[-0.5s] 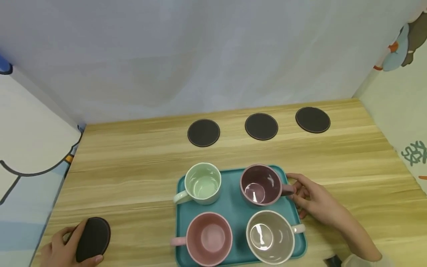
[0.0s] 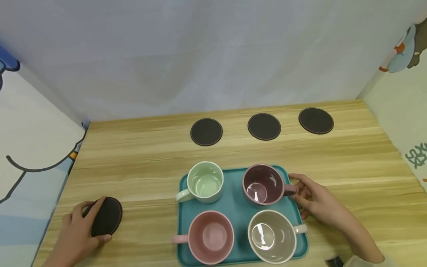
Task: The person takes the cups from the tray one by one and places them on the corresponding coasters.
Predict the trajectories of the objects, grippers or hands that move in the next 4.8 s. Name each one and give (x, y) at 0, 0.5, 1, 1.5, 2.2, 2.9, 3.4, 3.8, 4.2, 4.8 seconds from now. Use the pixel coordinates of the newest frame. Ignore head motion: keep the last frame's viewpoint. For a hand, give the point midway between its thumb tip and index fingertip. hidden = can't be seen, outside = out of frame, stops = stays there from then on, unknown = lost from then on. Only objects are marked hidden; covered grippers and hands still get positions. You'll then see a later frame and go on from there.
round black coaster: (103, 217) (119, 194) (135, 171) (143, 155) (148, 140) stops
left hand: (113, 210) (126, 189) (140, 168) (147, 153) (151, 139) (151, 136) (150, 136) (147, 143) (153, 161) (169, 186)

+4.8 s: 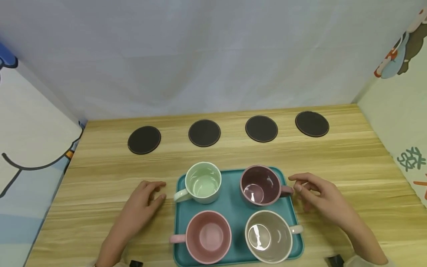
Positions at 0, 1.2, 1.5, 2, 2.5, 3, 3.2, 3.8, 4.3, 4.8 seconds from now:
dark purple mug: (260, 186) (260, 187) (261, 187) (264, 180) (284, 152) (313, 126) (317, 119) (322, 111) stops
left hand: (166, 186) (178, 204) stops
right hand: (285, 180) (278, 191) (279, 191) (282, 187) (299, 169) (319, 148) (320, 139) (321, 125) (323, 125) (324, 128)

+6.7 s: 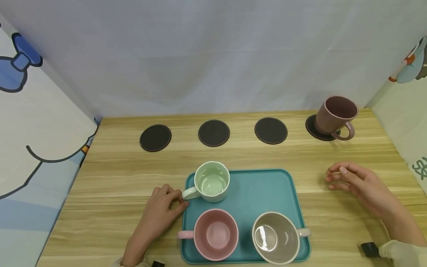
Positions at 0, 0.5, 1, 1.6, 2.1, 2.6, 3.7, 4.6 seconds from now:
beige mug: (276, 238) (276, 238) (276, 238) (276, 238) (276, 237) (277, 238) (287, 173) (282, 124)
right hand: (325, 169) (307, 196) (299, 223) (295, 231) (296, 229) (297, 229) (305, 186) (288, 142)

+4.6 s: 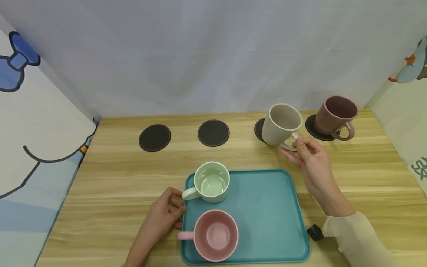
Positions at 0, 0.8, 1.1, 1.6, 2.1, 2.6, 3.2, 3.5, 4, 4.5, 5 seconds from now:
left hand: (185, 198) (185, 197) (185, 197) (185, 197) (185, 197) (185, 197) (185, 197) (184, 197) (181, 187) (187, 186) (191, 189)
right hand: (287, 142) (279, 132) (276, 134) (277, 133) (276, 135) (280, 147) (283, 169) (282, 173) stops

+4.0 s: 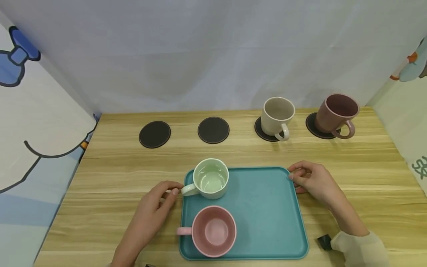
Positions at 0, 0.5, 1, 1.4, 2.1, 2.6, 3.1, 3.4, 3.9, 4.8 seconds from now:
light green mug: (211, 178) (211, 178) (210, 178) (211, 178) (214, 179) (211, 167) (207, 136) (209, 128) (212, 118) (212, 119)
left hand: (180, 184) (186, 183) (190, 186) (190, 189) (193, 192) (194, 185) (198, 159) (202, 147) (209, 135) (211, 133)

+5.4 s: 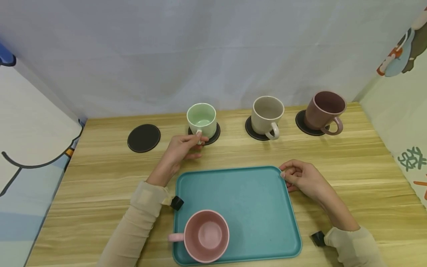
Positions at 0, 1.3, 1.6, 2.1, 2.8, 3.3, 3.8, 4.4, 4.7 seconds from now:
pink mug: (206, 236) (206, 236) (206, 236) (206, 236) (206, 236) (207, 235) (207, 235) (207, 234) (200, 224)
left hand: (202, 136) (191, 179) (186, 194) (180, 215) (178, 232) (175, 238) (176, 236) (176, 233) (170, 225)

